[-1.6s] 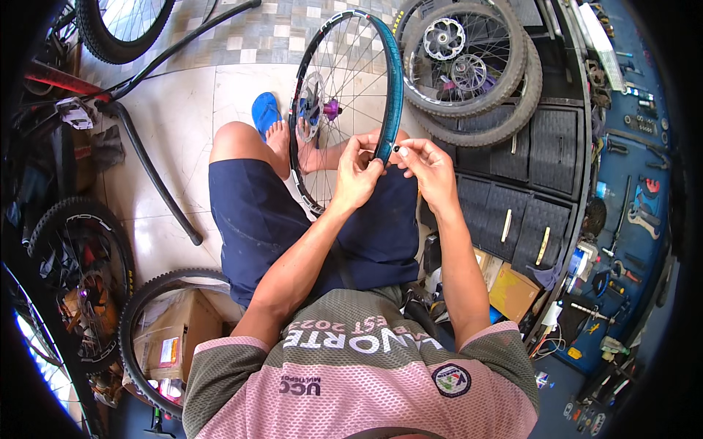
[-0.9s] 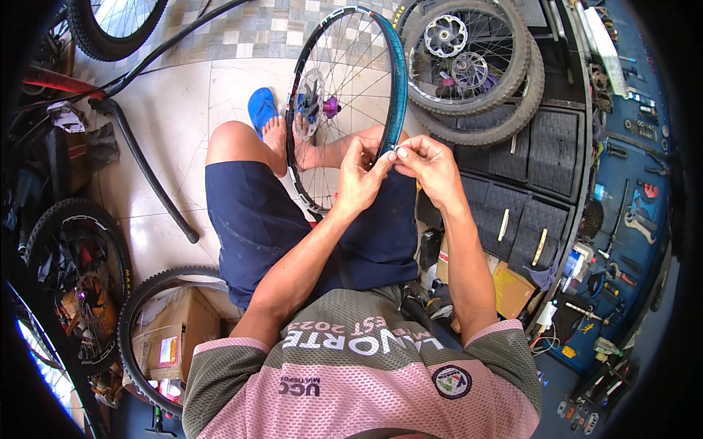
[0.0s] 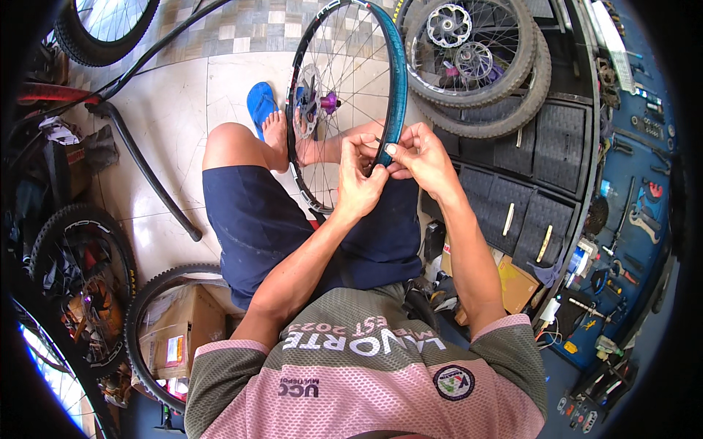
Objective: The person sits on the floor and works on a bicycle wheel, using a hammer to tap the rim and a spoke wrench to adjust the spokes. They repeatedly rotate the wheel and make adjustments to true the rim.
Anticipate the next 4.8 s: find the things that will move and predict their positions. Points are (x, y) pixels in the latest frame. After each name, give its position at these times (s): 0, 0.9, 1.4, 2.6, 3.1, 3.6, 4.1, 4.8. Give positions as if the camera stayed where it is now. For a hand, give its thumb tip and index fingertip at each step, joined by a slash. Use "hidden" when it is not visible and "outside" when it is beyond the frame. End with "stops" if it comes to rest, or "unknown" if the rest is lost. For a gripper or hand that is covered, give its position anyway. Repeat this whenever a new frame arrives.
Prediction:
left hand: (382, 166)/(370, 139) (324, 123)/(318, 101) (335, 111)/(328, 95) (325, 100)/(318, 91) (314, 94)/(309, 94) (311, 91)/(305, 90) (300, 84)/(294, 84) (310, 80)/(302, 79)
right hand: (389, 145)/(402, 141) (396, 190)/(372, 196) (401, 196)/(387, 180) (608, 219)/(608, 218) (584, 213)/(585, 214) (585, 212)/(586, 214) (580, 203)/(581, 210) (595, 206)/(595, 209)

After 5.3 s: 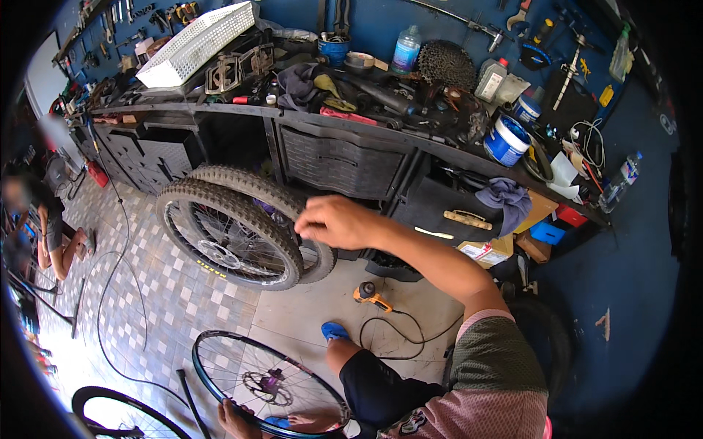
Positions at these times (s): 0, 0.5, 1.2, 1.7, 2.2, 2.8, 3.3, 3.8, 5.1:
bicycle wheel with teal rim tape and purple hub: (270, 384) (257, 367) (267, 347) (272, 350) (267, 369) (249, 386) (247, 383) (266, 362) (253, 375)
left hand: (233, 406)/(231, 399) (215, 381)/(226, 384) (218, 368)/(222, 372) (242, 386)/(236, 381) (225, 397)/(230, 398) (219, 420)/(222, 421) (209, 411)/(210, 414) (220, 395)/(223, 396) (218, 407)/(223, 411)
right hand: (306, 234)/(304, 231) (393, 283)/(393, 283) (396, 244)/(404, 239) (390, 246)/(395, 239) (375, 255)/(374, 250) (315, 308)/(319, 300) (343, 291)/(344, 282) (380, 248)/(375, 243) (468, 74)/(464, 79)

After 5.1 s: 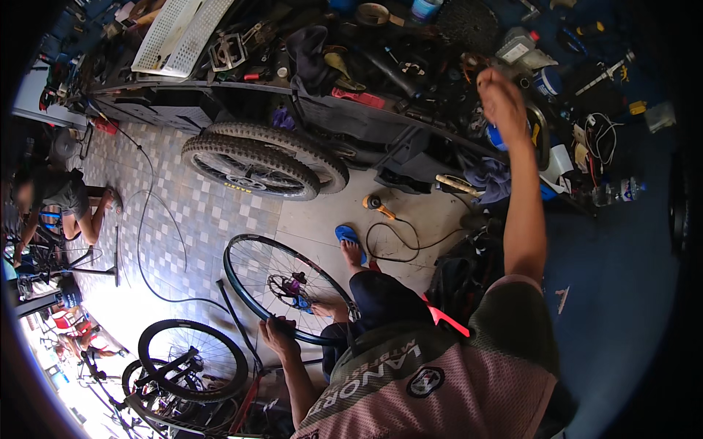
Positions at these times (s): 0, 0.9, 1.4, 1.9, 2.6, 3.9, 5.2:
bicycle wheel with teal rim tape and purple hub: (290, 289) (265, 318) (288, 344) (294, 341) (303, 334) (291, 337) (295, 343)
small black valve lock nut: hidden hidden (301, 347) (309, 354) hidden hidden (329, 360)
left hand: (269, 317)/(271, 319) (274, 338)/(270, 331) (302, 363)/(297, 358) (313, 369)/(309, 364) (323, 371)/(313, 363) (326, 385)/(321, 376) (331, 380)/(325, 371)
right hand: (485, 85)/(479, 88) (280, 311)/(274, 309) (304, 348)/(298, 346) (312, 353)/(307, 352) (324, 357)/(319, 358) (327, 326)/(320, 327) (331, 359)/(328, 359)

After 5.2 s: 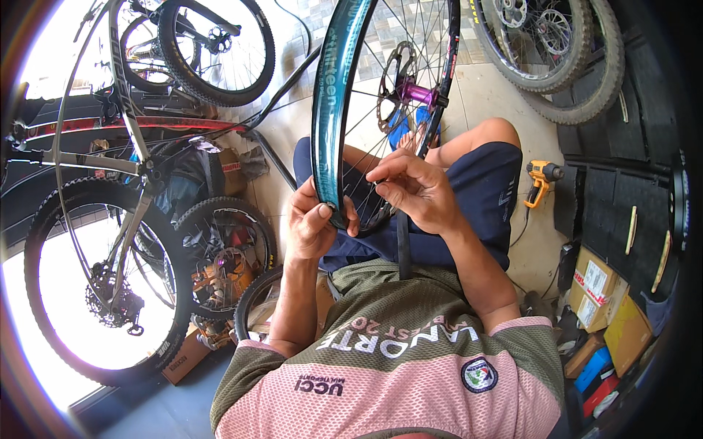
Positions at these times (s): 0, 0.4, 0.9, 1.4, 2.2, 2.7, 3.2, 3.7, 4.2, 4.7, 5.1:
bicycle wheel with teal rim tape and purple hub: (387, 91) (392, 93) (394, 93) (396, 92) (399, 93) (401, 92) (398, 88) (385, 100) (392, 105) stops
small black valve lock nut: (373, 183) (353, 189) (350, 193) (351, 194) hidden hidden hidden hidden hidden hidden hidden
left hand: (323, 208)/(335, 187) (323, 212)/(340, 183) (324, 214)/(343, 184) (325, 213)/(343, 186) (325, 206)/(342, 191) (327, 204)/(338, 190) (337, 179)/(341, 181) (355, 139)/(354, 140) (365, 136)/(362, 136) (369, 136)/(372, 133) (369, 138)/(373, 132)
right hand: (379, 187)/(376, 179) (362, 184)/(349, 185) (356, 193)/(338, 185) (357, 197)/(348, 184) (355, 195)/(345, 187) (363, 187)/(353, 186) (358, 162)/(351, 158) (378, 121)/(366, 131) (389, 116)/(376, 125) (392, 114)/(377, 125) (392, 121)/(380, 125)

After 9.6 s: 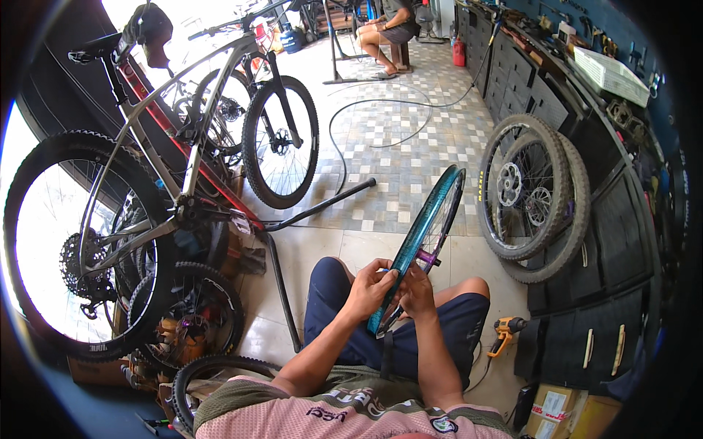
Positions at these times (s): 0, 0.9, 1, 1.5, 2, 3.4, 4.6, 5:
left hand: (396, 271)/(397, 270) (392, 268)/(391, 266) (390, 267)/(390, 266) (386, 264)/(385, 262) (386, 265)/(385, 251) (382, 265)/(383, 249) (383, 267)/(383, 250) (388, 268)/(389, 252)
right hand: (409, 266)/(400, 265) (402, 266)/(392, 262) (399, 266)/(389, 261) (399, 257)/(385, 263) (393, 259)/(384, 261) (394, 261)/(378, 264) (393, 264)/(379, 264) (396, 263)/(384, 261)

